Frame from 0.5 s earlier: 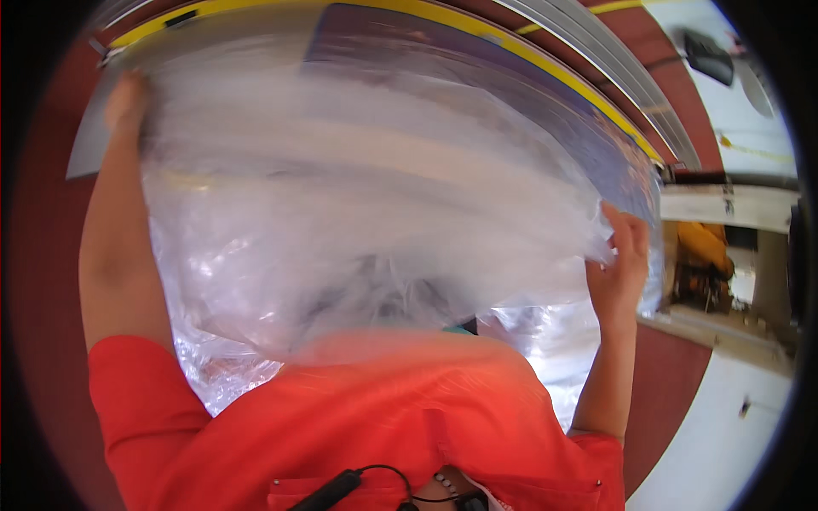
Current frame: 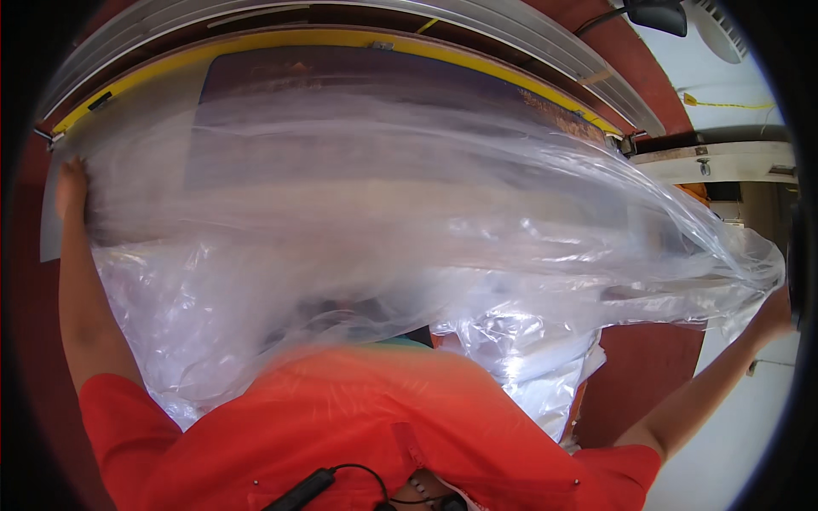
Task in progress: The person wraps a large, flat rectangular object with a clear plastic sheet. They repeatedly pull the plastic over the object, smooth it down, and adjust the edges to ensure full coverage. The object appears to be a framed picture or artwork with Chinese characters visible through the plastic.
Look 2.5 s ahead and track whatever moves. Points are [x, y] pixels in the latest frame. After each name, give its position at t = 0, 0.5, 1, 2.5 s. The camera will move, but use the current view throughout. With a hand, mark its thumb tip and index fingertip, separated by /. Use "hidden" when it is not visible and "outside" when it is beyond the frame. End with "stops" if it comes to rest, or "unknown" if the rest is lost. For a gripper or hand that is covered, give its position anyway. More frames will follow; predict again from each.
clear plastic sheet: [377, 230] [359, 211] [361, 206] [352, 186]
right hand: [762, 286]/[774, 287] [534, 174]/[551, 144] [511, 105]/[517, 104] [536, 83]/[535, 89]

